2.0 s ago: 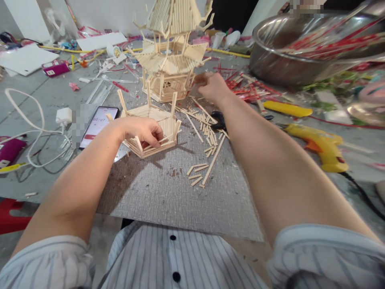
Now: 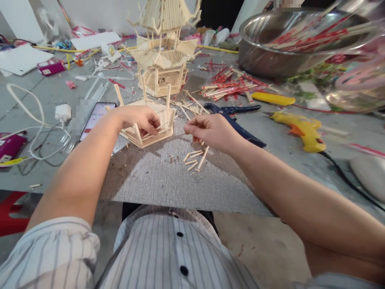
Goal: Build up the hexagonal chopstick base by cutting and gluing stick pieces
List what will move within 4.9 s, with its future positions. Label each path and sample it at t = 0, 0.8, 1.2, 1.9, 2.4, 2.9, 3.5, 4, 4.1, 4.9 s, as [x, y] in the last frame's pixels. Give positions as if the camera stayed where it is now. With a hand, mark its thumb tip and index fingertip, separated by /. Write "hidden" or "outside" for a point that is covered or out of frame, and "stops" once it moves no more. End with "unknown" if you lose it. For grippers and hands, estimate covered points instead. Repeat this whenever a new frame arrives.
cut chopstick piece: [155, 132] [153, 132] [160, 101] [190, 123] [154, 107] [158, 120] [160, 121] [158, 126] [158, 126] [168, 123]
cut chopstick piece: [179, 135] [175, 140] [176, 145] [169, 140] [156, 136] [153, 139] [154, 138] [154, 141] [153, 142] [160, 149]
left hand: [157, 137]/[156, 136] [155, 138]/[157, 137] [157, 118]/[159, 114] [174, 139]/[175, 135] [153, 119]/[154, 119] [154, 132]/[155, 132] [154, 133]/[156, 132] [157, 134]/[156, 133] [158, 135]/[154, 134] [170, 133]/[169, 136]
right hand: [184, 129]/[187, 134] [181, 142]/[185, 146] [182, 140]/[184, 144] [185, 131]/[188, 133] [169, 133]/[171, 132] [166, 135]/[168, 134] [164, 137]/[173, 134] [163, 138]/[171, 135] [162, 139]/[168, 136] [167, 146]/[164, 146]

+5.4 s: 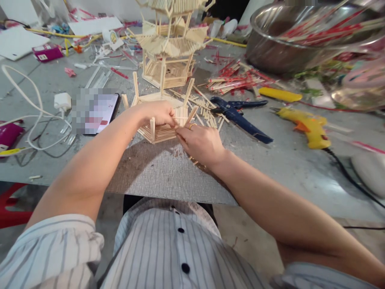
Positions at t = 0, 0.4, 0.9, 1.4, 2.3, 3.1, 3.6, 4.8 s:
left hand: [175, 128]/[169, 129] [171, 132]/[166, 133] [169, 135]/[160, 133] stops
right hand: [182, 135]/[179, 135] [178, 135]/[176, 136] [178, 134]/[175, 136] [186, 130]/[185, 131] stops

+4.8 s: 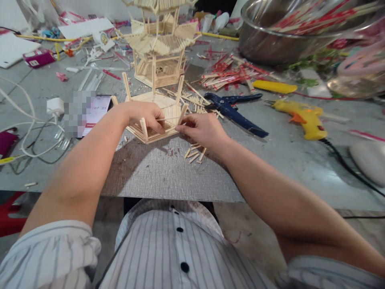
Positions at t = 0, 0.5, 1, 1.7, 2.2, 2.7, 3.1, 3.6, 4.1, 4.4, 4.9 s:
cut chopstick piece: [162, 119] [165, 117] [165, 104] [162, 124] [161, 127] stops
cut chopstick piece: [162, 133] [180, 155] stops
left hand: [162, 135]/[157, 134] [167, 121]/[161, 125] [165, 108]/[163, 113] [139, 137]/[153, 121] [146, 136]/[150, 128] [145, 136]/[144, 134] [147, 134]/[145, 134] [148, 133]/[152, 133] [146, 134]/[155, 135] [147, 134]/[155, 136] [148, 135]/[151, 134]
right hand: [177, 128]/[178, 128] [189, 118]/[186, 120] [181, 114]/[177, 120] [178, 115]/[176, 125] [175, 118]/[173, 128] [174, 119]/[171, 130] [174, 119]/[170, 130] [174, 121]/[172, 132] [175, 123]/[173, 133] [178, 125]/[175, 132] [177, 125]/[177, 132]

